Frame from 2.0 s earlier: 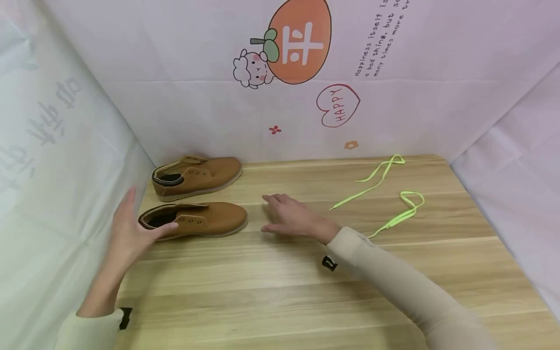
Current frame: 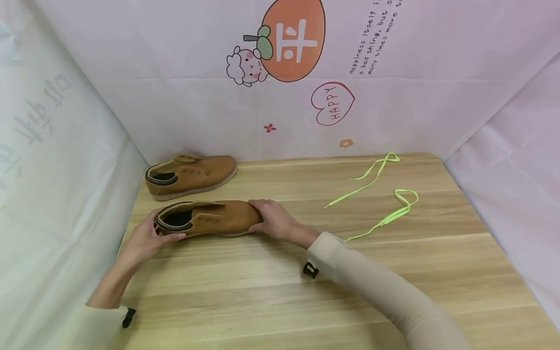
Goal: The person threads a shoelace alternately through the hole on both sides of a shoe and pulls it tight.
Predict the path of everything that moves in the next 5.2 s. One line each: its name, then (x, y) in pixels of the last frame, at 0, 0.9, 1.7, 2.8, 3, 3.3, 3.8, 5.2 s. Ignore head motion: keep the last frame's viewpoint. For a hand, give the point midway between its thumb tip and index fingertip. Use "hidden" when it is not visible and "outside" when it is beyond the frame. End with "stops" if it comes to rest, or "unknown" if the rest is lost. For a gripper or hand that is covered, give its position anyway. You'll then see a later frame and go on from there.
brown leather shoe: (208, 219) (257, 228) (264, 232) (266, 231) (266, 232) (266, 232) (266, 231) (267, 227)
neon yellow-green shoelace: (398, 213) (398, 213) (398, 213) (397, 212) (397, 213) (398, 213) (395, 215) (360, 235)
left hand: (184, 221) (227, 230) (235, 236) (252, 226) (259, 230) (267, 233) (272, 233) (273, 233)
right hand: (254, 216) (300, 225) (306, 229) (338, 242) (339, 242) (340, 243) (336, 241) (288, 247)

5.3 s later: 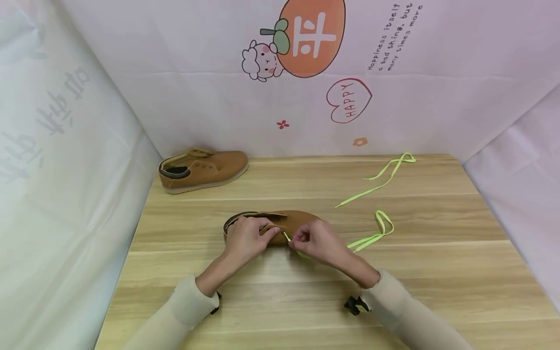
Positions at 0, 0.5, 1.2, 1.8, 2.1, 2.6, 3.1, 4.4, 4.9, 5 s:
neon yellow-green shoelace: (374, 238) (371, 239) (370, 239) (370, 239) (370, 239) (370, 238) (369, 239) (307, 250) (294, 247) (288, 245)
right hand: (298, 246) (295, 245) (293, 240) (294, 236) (289, 235) (289, 238) (288, 236) (322, 195) (336, 180) (341, 175)

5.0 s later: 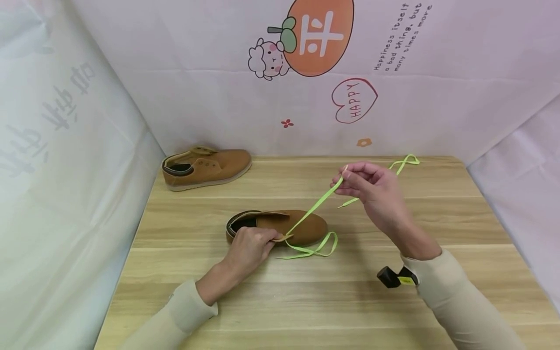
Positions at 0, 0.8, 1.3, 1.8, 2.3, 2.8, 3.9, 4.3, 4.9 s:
neon yellow-green shoelace: (291, 245) (306, 216) (306, 215) (304, 217) (301, 220) (296, 222) (287, 238) stops
left hand: (283, 240) (284, 239) (288, 236) (282, 210) (286, 211) (285, 209) (282, 205) stops
right hand: (346, 175) (392, 139) (381, 151) (365, 165) (348, 181) (329, 192) (301, 213) (297, 214) (292, 217)

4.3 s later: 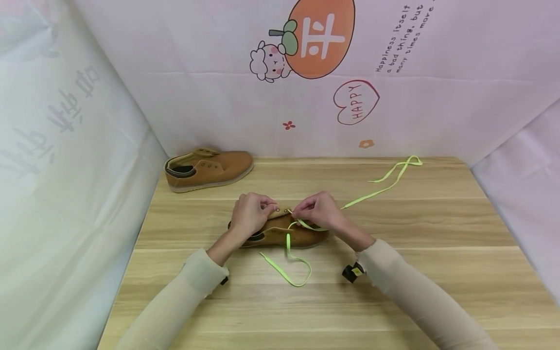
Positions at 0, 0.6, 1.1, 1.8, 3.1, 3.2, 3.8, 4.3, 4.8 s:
neon yellow-green shoelace: (289, 240) (289, 241) (289, 240) (288, 241) (289, 242) (289, 242) (290, 222) stops
left hand: (283, 207) (283, 208) (284, 209) (283, 216) stops
right hand: (299, 215) (294, 218) (294, 217) (293, 214) (290, 213) (291, 210) (308, 187) (331, 172) (358, 162)

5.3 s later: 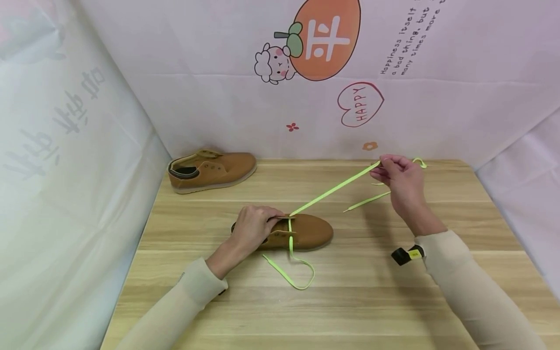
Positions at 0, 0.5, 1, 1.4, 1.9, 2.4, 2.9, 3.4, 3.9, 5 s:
neon yellow-green shoelace: (291, 219) (294, 215) (292, 215) (292, 214) (291, 215) (291, 217) (290, 218) (289, 220) (292, 245) (294, 251)
left hand: (288, 218) (288, 217) (289, 217) (288, 217) (280, 219) (285, 236) stops
right hand: (384, 158) (398, 157) (392, 161) (375, 169) (354, 183) (338, 204) (322, 221) (304, 238) (298, 242) (293, 236)

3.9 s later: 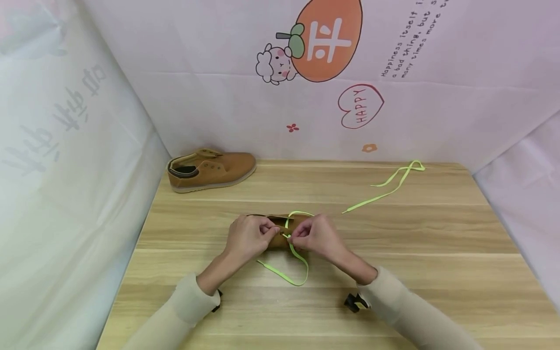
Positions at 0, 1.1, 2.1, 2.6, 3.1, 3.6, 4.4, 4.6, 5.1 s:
neon yellow-green shoelace: (291, 245) (293, 251) (295, 254) (294, 253) (292, 246) (290, 241) (291, 234) stops
right hand: (297, 242) (292, 236) (288, 240) (287, 240) (288, 233) (295, 216) (316, 195) (320, 192) (328, 182)

